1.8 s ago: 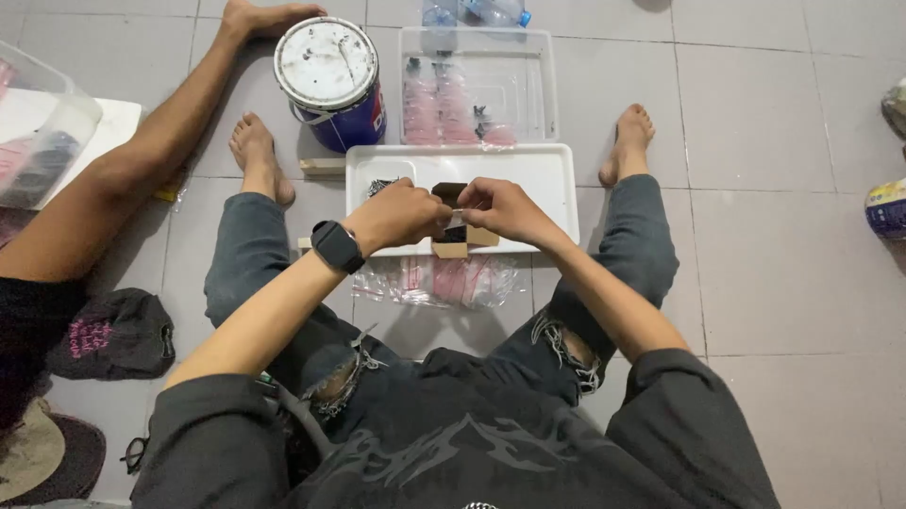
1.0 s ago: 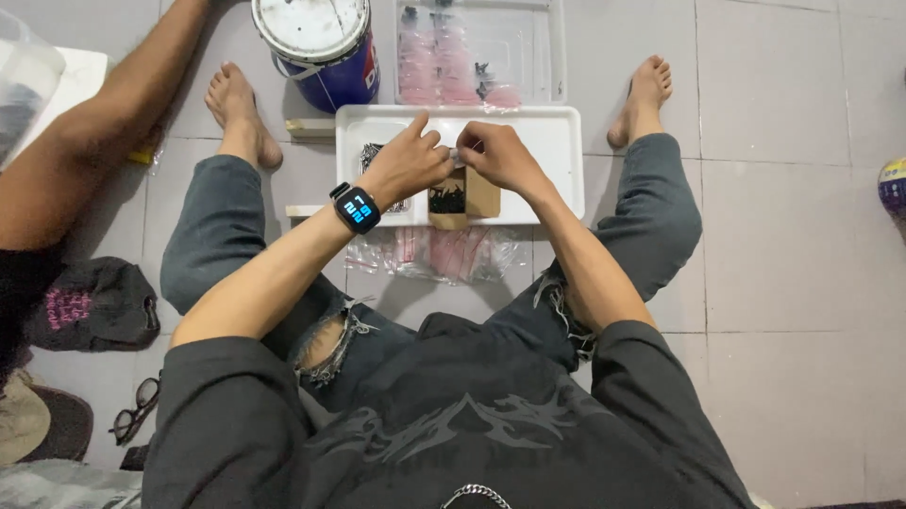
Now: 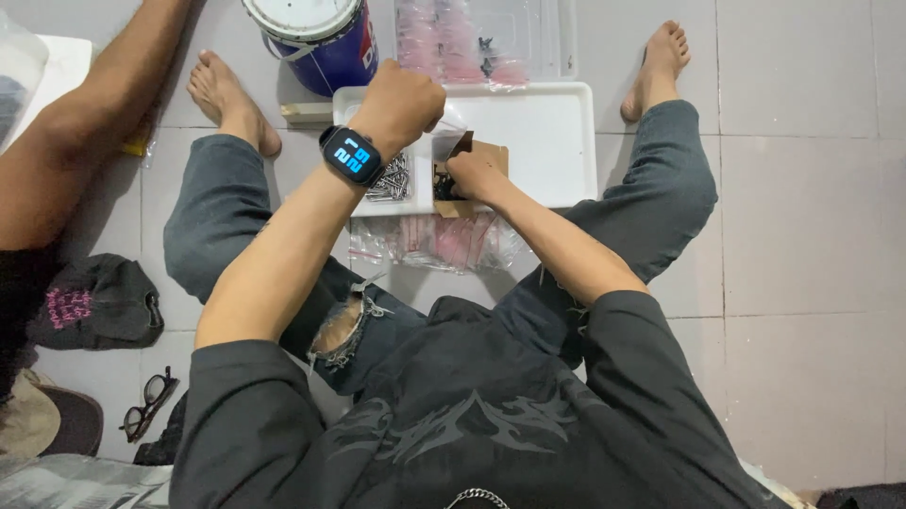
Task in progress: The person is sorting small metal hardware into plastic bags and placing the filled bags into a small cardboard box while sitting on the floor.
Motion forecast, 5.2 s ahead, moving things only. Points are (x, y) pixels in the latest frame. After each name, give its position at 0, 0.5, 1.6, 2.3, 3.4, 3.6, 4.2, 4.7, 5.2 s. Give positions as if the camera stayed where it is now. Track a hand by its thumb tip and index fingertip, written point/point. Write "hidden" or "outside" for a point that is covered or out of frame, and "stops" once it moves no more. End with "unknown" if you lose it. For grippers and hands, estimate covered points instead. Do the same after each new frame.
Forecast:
small clear zip bag: (446, 124) (450, 129) (447, 116) (437, 113) (429, 115) (440, 117) (442, 127) (442, 132) (439, 136)
left hand: (427, 115)/(421, 121) (433, 112)/(426, 116) (432, 111)/(428, 105) (415, 94)/(420, 103) (412, 97)/(408, 108) (419, 106)/(415, 115) (425, 107)/(422, 116) (404, 115)/(421, 123) (412, 120)/(418, 129)
right hand: (461, 190)/(465, 180) (453, 179)/(454, 175) (441, 180)/(445, 174) (453, 181)/(450, 183) (501, 113)/(496, 111) (486, 101)/(488, 97) (470, 110)/(457, 109) (464, 123)/(459, 126) (460, 136)/(455, 142)

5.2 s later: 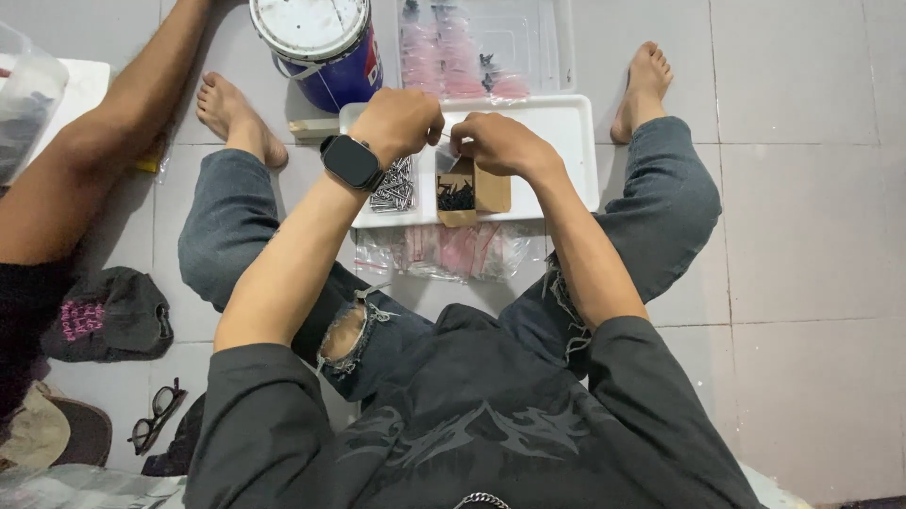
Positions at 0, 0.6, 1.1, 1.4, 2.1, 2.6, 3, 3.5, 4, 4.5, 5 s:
small clear zip bag: (446, 150) (421, 126) (430, 133) (436, 140) (426, 145) (434, 140) (443, 141) (449, 144) (448, 145) (448, 136) (447, 128)
left hand: (420, 134)/(425, 143) (406, 102)/(408, 107) (412, 122)/(407, 132) (411, 129)/(408, 137) (403, 128)/(398, 136) (409, 126)/(405, 136) (421, 125)/(416, 136) (427, 127)/(425, 137) (426, 124)/(419, 137) (413, 119)/(422, 125) (417, 103)/(434, 95)
right hand: (468, 150)/(462, 156) (459, 185)/(459, 186) (458, 186)/(461, 190) (460, 188)/(459, 189) (462, 192)/(466, 195) (494, 151)/(487, 145) (488, 117)/(482, 110) (460, 128)/(464, 128) (471, 127)/(466, 124) (476, 148)/(483, 128) (469, 155)/(464, 147)

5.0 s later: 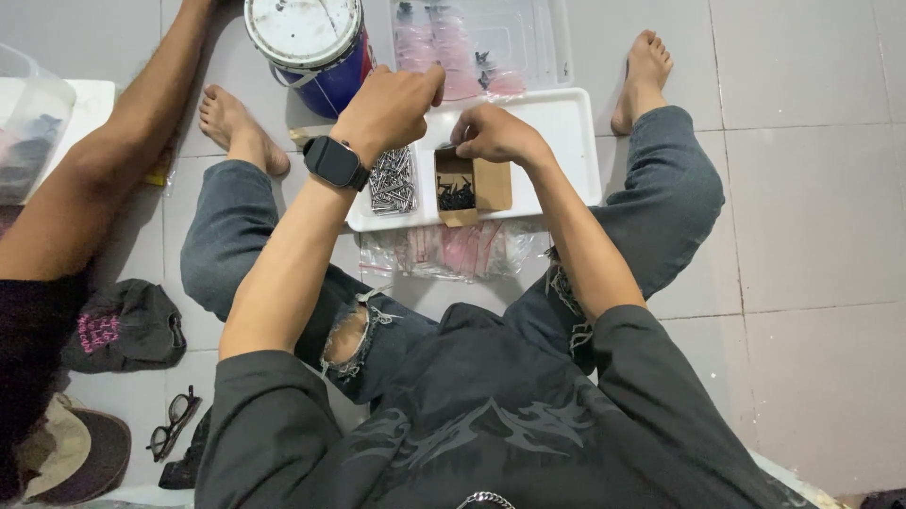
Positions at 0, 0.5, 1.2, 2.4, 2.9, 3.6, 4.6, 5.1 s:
small clear zip bag: (442, 127) (437, 124) (460, 58) (461, 60) (455, 58) (459, 61) (471, 55) (467, 54)
left hand: (411, 104)/(427, 95) (408, 104)/(423, 94) (433, 99)/(426, 11) (440, 98)/(445, 30) (423, 78)/(423, 74) (432, 83)/(434, 57) (436, 77)/(437, 54) (437, 71)/(438, 30)
right hand: (466, 153)/(461, 146) (449, 151)/(447, 150) (455, 100)/(457, 93) (452, 97)/(447, 85) (477, 70)/(490, 33) (475, 68)/(470, 68) (497, 61)/(484, 61) (489, 66)/(484, 66)

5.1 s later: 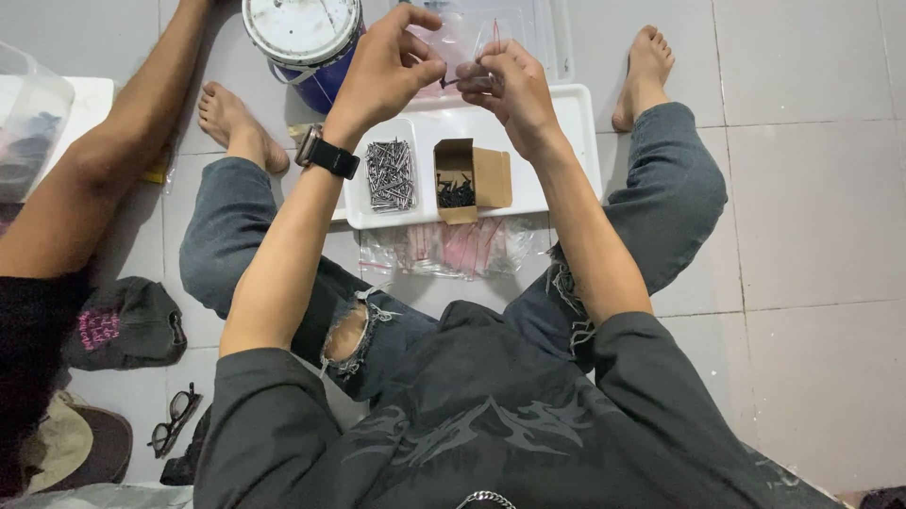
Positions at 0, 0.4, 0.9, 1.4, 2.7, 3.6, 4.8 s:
small clear zip bag: (466, 51) (466, 45) (465, 43) (466, 45) (468, 57) (451, 142) (429, 133)
black screw: (453, 82) (446, 76) (454, 76) (457, 81) (440, 91) hidden (425, 152)
black screw: (442, 79) (436, 61) (447, 65) (446, 76) (432, 91) hidden hidden
left hand: (436, 68)/(437, 27) (425, 51)/(432, 20) (429, 48)/(442, 19) (439, 59)/(442, 53) (442, 40)/(439, 44) (436, 132)/(438, 122) (413, 130)/(408, 140)
right hand: (489, 62)/(483, 62) (479, 60)/(481, 72) (463, 80)/(466, 59) (472, 77)/(462, 52) (489, 93)/(461, 87) (458, 158)/(447, 146) (460, 186)/(450, 187)

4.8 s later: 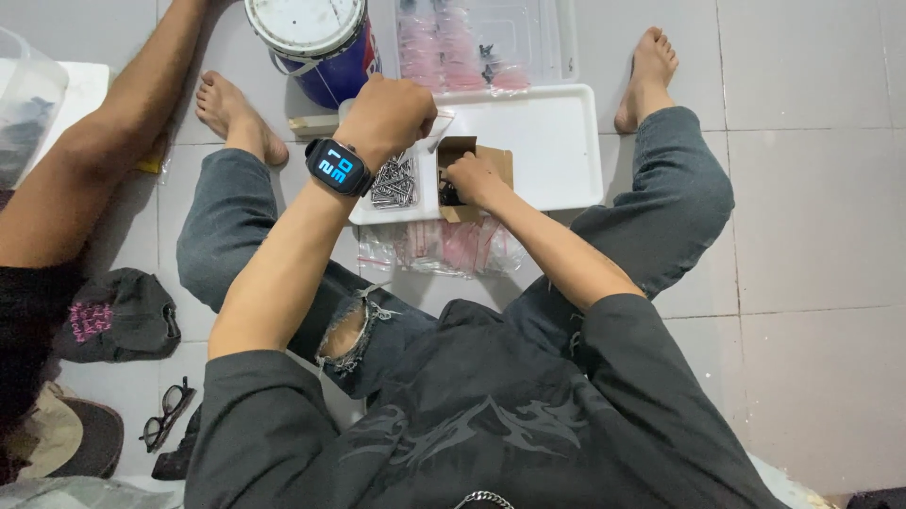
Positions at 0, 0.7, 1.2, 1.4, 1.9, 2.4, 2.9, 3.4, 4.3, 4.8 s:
right hand: (463, 184)/(453, 185) (463, 187)/(458, 188) (471, 172)/(474, 174) (482, 109)/(489, 115) (454, 124)/(462, 126) (467, 114)/(464, 110) (480, 172)/(474, 171) (468, 194)/(469, 188) (471, 186)/(466, 183) (485, 120)/(485, 107)

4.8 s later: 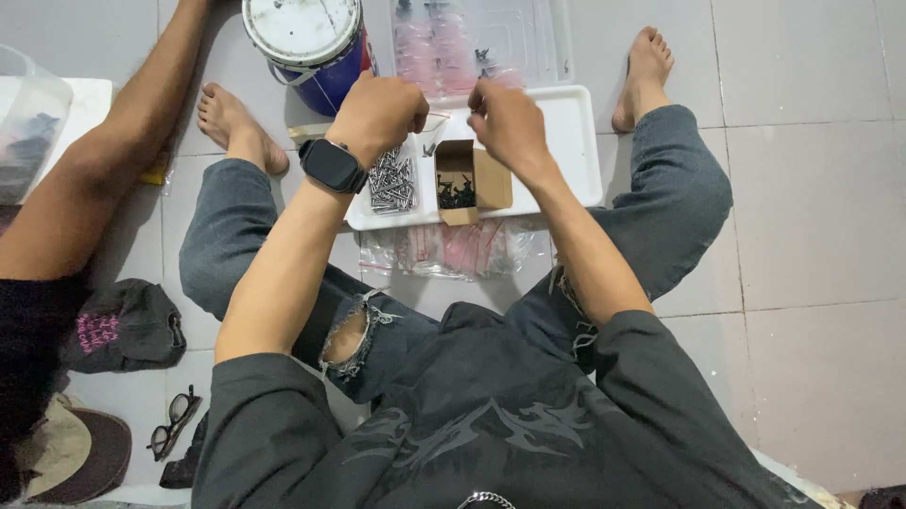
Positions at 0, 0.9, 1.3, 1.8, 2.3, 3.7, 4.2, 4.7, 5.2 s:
left hand: (412, 121)/(410, 132) (413, 126)/(416, 139) (409, 125)/(413, 135) (411, 126)/(410, 139) (406, 127)/(409, 138) (406, 123)/(419, 130) (458, 142)/(489, 123) (516, 206)/(495, 216) (523, 192)/(496, 200)
right hand: (478, 120)/(478, 107) (449, 110)/(457, 110) (479, 140)/(484, 132) (459, 192)/(457, 190) (457, 193)/(457, 191) (458, 145)/(449, 106) (450, 147)/(444, 146) (448, 170)/(444, 164) (450, 192)/(448, 182)

